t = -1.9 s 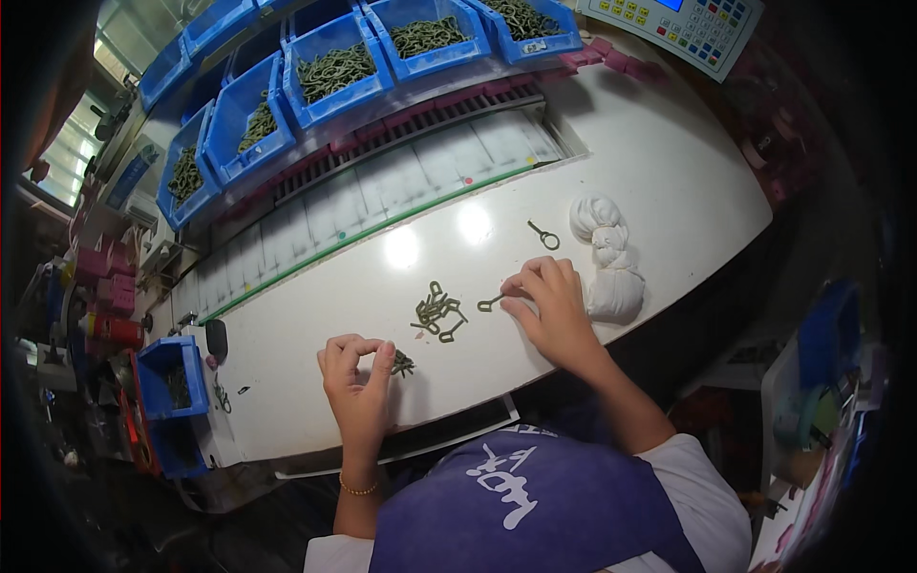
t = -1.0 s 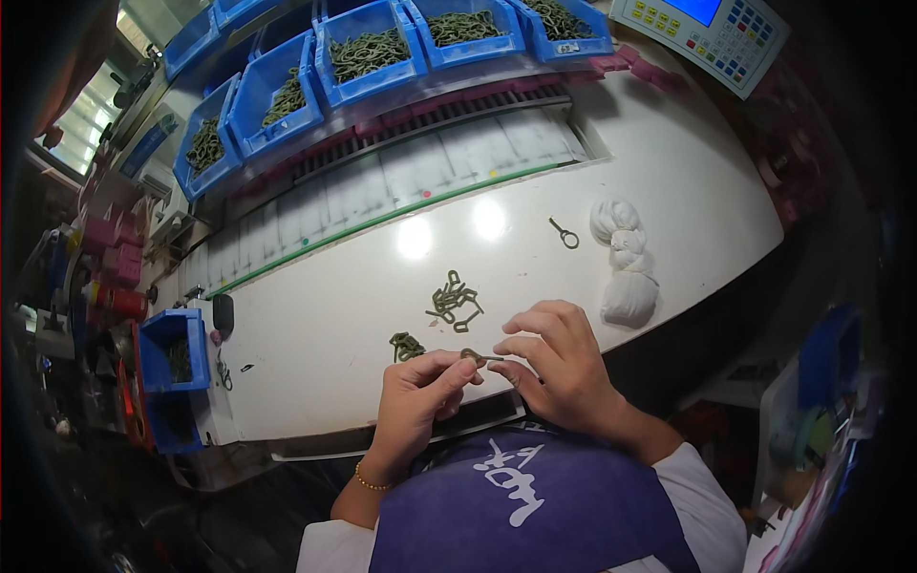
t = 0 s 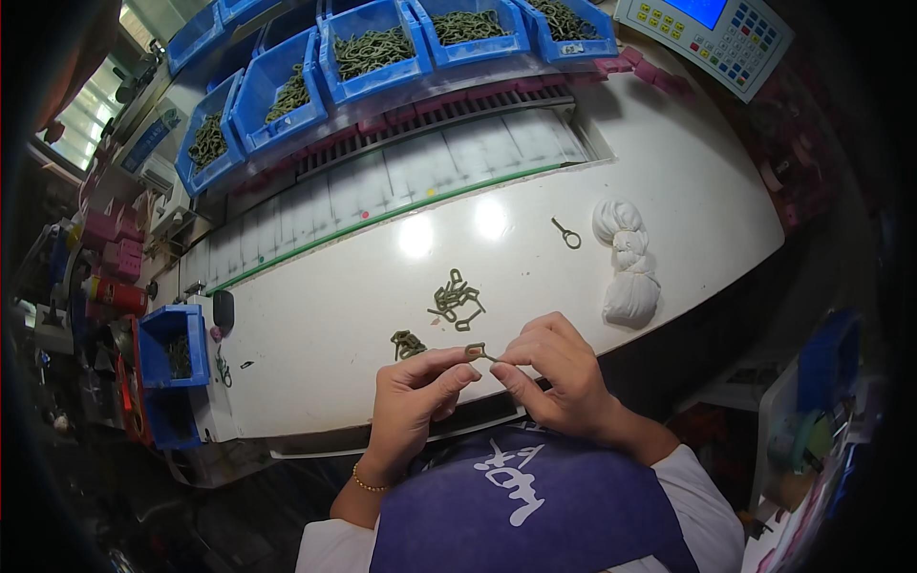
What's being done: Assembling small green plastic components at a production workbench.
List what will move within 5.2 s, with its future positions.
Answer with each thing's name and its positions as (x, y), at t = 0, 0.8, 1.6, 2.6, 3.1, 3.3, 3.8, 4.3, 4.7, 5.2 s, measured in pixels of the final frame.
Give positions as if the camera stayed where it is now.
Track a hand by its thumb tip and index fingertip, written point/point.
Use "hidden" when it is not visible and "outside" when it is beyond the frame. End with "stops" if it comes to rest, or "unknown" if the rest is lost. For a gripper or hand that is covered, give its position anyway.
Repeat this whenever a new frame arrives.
green plastic loop with stem: hidden hidden (476, 291) (463, 340) (464, 345) (464, 343) (464, 345) (407, 340) hidden hidden
green plastic loop with stem: (467, 322) (467, 322) (467, 322) (467, 322) (467, 322) (467, 322) (467, 322) (467, 322) (461, 331) (453, 347)
left hand: (466, 368)/(471, 352) (465, 368)/(473, 354) (409, 337)/(398, 321) (439, 339)/(454, 342) (438, 338)/(454, 340) (437, 340)/(455, 340) (439, 343)/(455, 344) (401, 346)/(398, 341) (407, 347)/(403, 340) (421, 363)/(430, 365)
right hand: (500, 370)/(509, 362) (500, 375)/(506, 367) (494, 302)/(499, 293) (484, 351)/(489, 339) (484, 355)/(489, 344) (484, 353)/(492, 346) (482, 358)/(489, 347) (491, 316)/(488, 297) (464, 330)/(469, 317) (442, 360)/(446, 351)

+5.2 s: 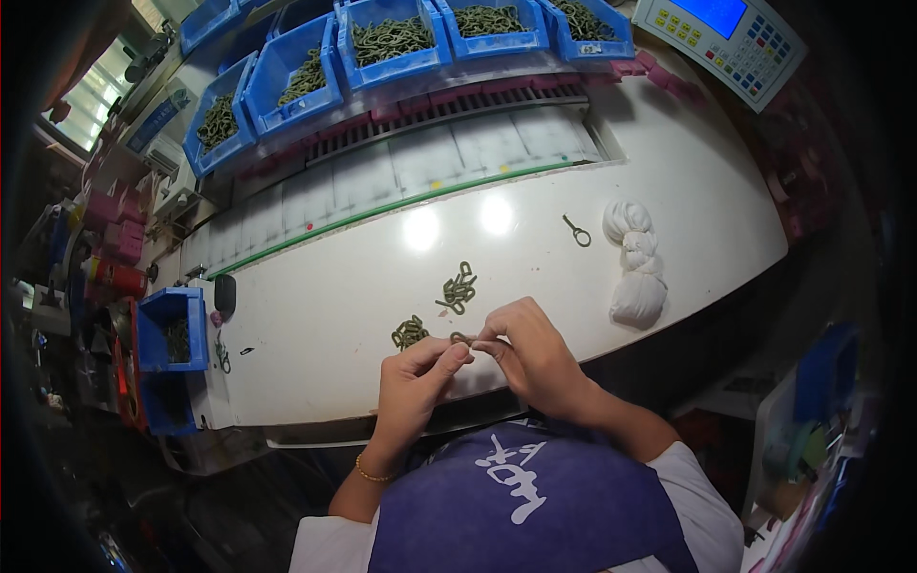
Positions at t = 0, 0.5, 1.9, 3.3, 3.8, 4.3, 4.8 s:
green plastic loop with stem: (466, 340) (468, 354) (415, 326) hidden hidden hidden hidden
green plastic loop with stem: hidden hidden (475, 281) (434, 362) (438, 364) (443, 364) (424, 360)
left hand: (461, 348)/(469, 352) (460, 357)/(471, 368) (410, 334)/(402, 329) (433, 373)/(443, 359) (405, 337)/(415, 345) (413, 348)/(427, 344) (407, 358)/(413, 351)
right hand: (484, 346)/(491, 335) (491, 366)/(495, 354) (491, 287)/(489, 277) unknown

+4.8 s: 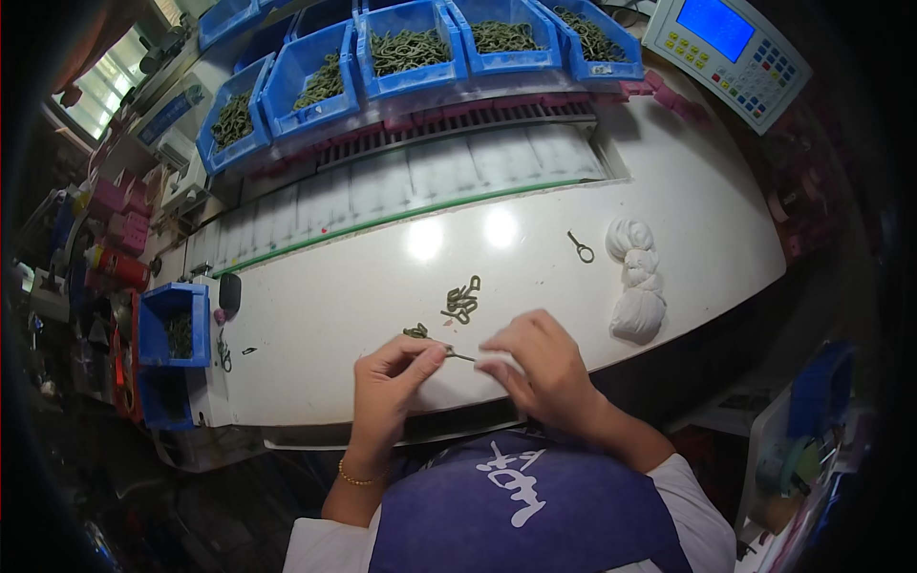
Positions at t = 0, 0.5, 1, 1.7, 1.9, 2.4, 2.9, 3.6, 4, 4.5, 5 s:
green plastic loop with stem: hidden (480, 294) (479, 301) (480, 343) (472, 345) (460, 362) (459, 365) hidden hidden hidden hidden
green plastic loop with stem: hidden hidden hidden hidden hidden hidden hidden (464, 308) (448, 333) (443, 354) (441, 356)
left hand: (438, 351)/(443, 345) (405, 326)/(399, 319) (396, 318)/(393, 315) (466, 338)/(472, 344) (437, 326)/(465, 337) (432, 350)/(450, 364) (410, 341)/(423, 357) (400, 329)/(403, 326) (410, 342)/(424, 335) (419, 355)/(437, 355) (415, 353)/(436, 355)
right hand: (488, 358)/(493, 346) (513, 300)/(506, 284) (506, 301)/(501, 292) (489, 335)/(491, 317) (489, 349)/(492, 336) (476, 368)/(484, 358) (477, 372)/(481, 363) (479, 310)/(482, 298) (463, 345)/(470, 330) (459, 368)/(471, 344) (457, 374)/(470, 340)

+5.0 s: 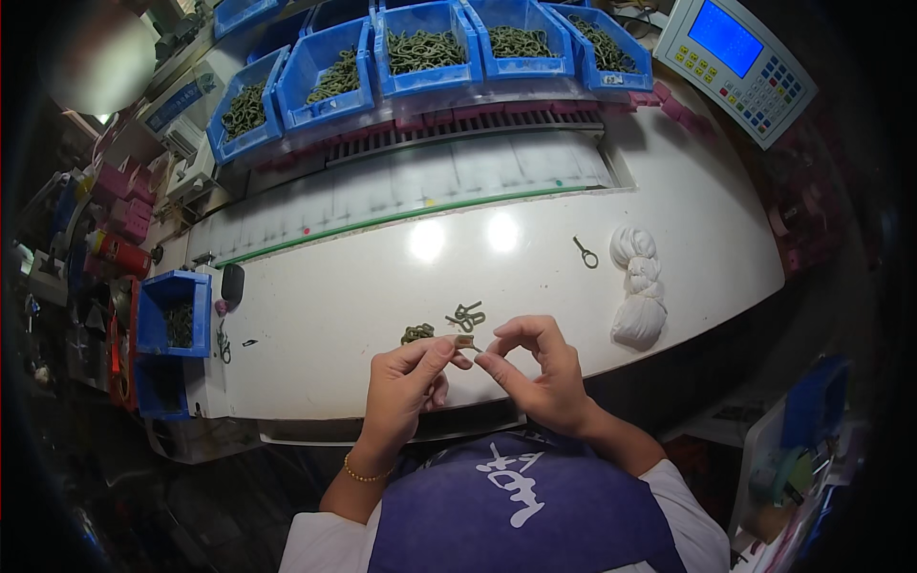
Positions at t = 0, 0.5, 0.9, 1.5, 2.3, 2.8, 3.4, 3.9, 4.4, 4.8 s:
green plastic loop with stem: (470, 345) (472, 348) (436, 336) hidden hidden hidden hidden hidden hidden hidden
green plastic loop with stem: hidden hidden hidden (489, 294) (472, 364) (477, 364) (471, 370) (480, 373) stops
left hand: (445, 342)/(463, 345) (440, 338)/(466, 342) (429, 333)/(427, 336) (418, 326)/(409, 341) (458, 370)/(469, 366) (458, 372)/(470, 366) (454, 377)/(466, 364) (462, 380)/(474, 370) stops
right hand: (486, 363)/(500, 329) (487, 365)/(502, 330) (505, 311)/(505, 297) (507, 299)/(513, 293) (496, 370)/(508, 357) (500, 364)/(513, 355) (491, 374)/(507, 363) (501, 376)/(516, 367) (506, 377)/(524, 367) (507, 379)/(526, 370)

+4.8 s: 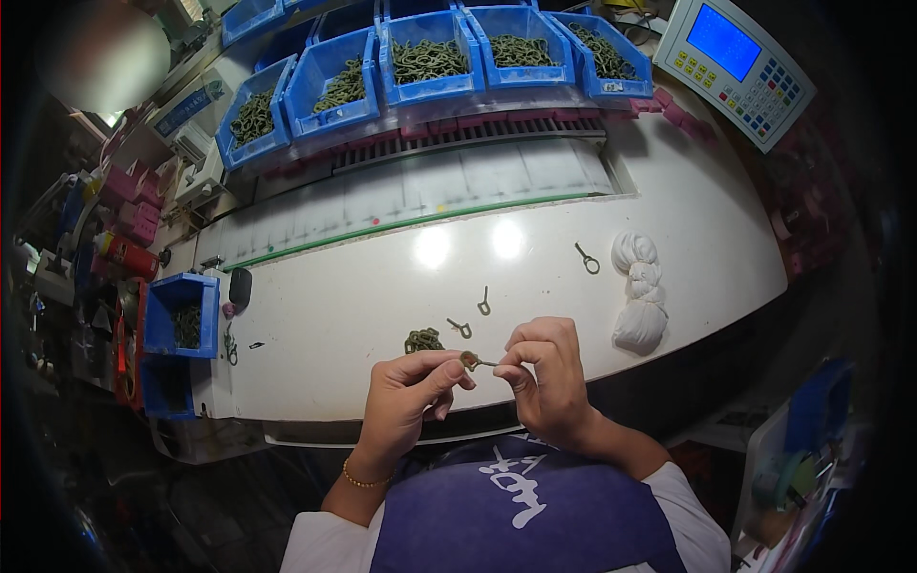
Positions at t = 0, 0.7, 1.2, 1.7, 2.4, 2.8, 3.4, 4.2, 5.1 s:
green plastic loop with stem: (476, 361) (463, 345) (445, 347) (444, 364) (456, 379) (459, 382) (453, 379) (453, 368) (444, 346)
green plastic loop with stem: (484, 304) (484, 304) (483, 294) (475, 301) (483, 321) (483, 325) (490, 321) stops
left hand: (456, 363)/(467, 358) (447, 346)/(452, 346) (428, 345)/(430, 345) (426, 360)/(428, 362) (442, 381)/(444, 380) (446, 382)/(445, 381) (431, 370)/(439, 378) (432, 365)/(438, 372) (443, 344)/(442, 347)
right hand: (493, 366)/(510, 358) (522, 320)/(526, 305) (497, 292)/(499, 285) (490, 311)/(493, 303) (501, 335)/(502, 315) (502, 338)/(503, 316) (504, 330)/(507, 308) (480, 380)/(481, 364) (531, 331)/(535, 314)

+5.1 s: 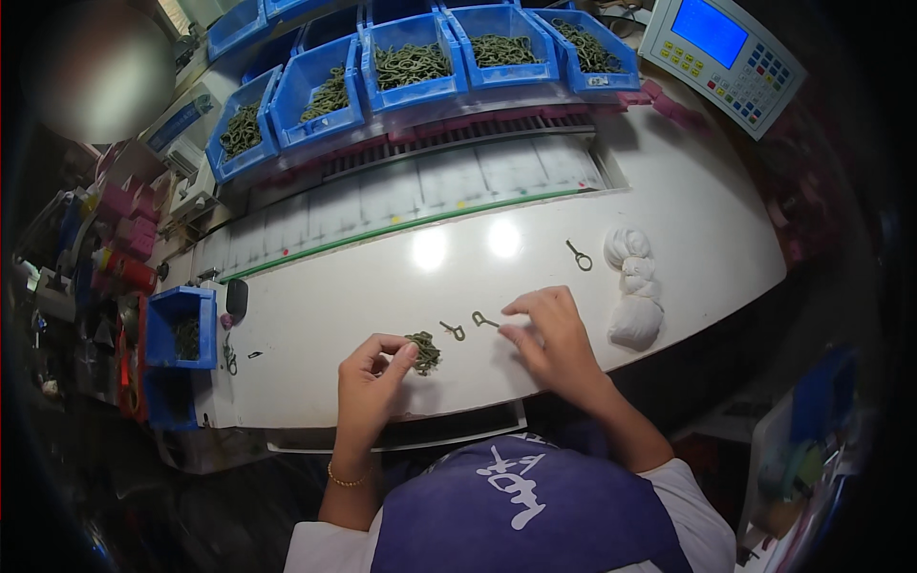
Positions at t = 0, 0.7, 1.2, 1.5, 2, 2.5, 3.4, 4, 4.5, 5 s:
green plastic loop with stem: (483, 319) (456, 350) (443, 356) (445, 357) (444, 359) (449, 360) (450, 365) (449, 367) (410, 337) hidden
left hand: (416, 348)/(417, 350) (446, 357)/(455, 360) (425, 364)/(442, 370) (429, 361)/(442, 371) (427, 368)/(440, 377) (432, 370)/(444, 379) (433, 375)/(437, 351) (439, 379)/(439, 354) (395, 340)/(394, 334) (340, 334)/(345, 329)
right hand: (506, 333)/(508, 316) (474, 356)/(477, 346) (459, 366)/(462, 352) (461, 366)/(463, 353) (460, 374)/(462, 361) unknown

